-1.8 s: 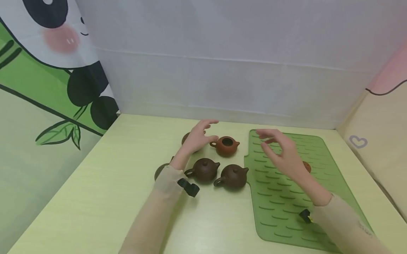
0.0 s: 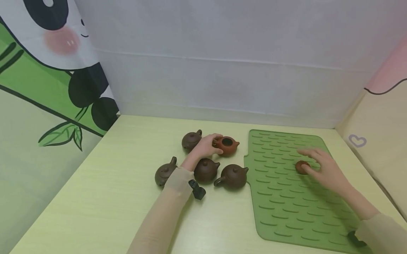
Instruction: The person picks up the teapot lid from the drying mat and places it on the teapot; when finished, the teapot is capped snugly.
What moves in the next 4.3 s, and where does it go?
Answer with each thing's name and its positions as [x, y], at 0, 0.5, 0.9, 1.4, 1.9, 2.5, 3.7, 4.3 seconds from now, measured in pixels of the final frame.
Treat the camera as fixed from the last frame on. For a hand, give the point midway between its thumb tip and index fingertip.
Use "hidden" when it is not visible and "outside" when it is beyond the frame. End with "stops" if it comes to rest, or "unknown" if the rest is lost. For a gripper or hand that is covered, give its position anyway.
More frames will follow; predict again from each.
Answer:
small reddish-brown teapot lid: [302, 167] [302, 167] [302, 168] [301, 168] [278, 155] [248, 135] [228, 142] [225, 146]
right hand: [293, 158] [298, 166] [298, 167] [295, 166] [274, 153] [245, 134] [223, 139] [222, 143]

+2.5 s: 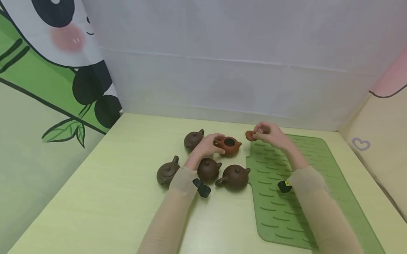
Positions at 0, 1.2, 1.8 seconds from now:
small reddish-brown teapot lid: [251, 135] [230, 142] [229, 145]
right hand: [248, 134] [226, 139] [224, 143]

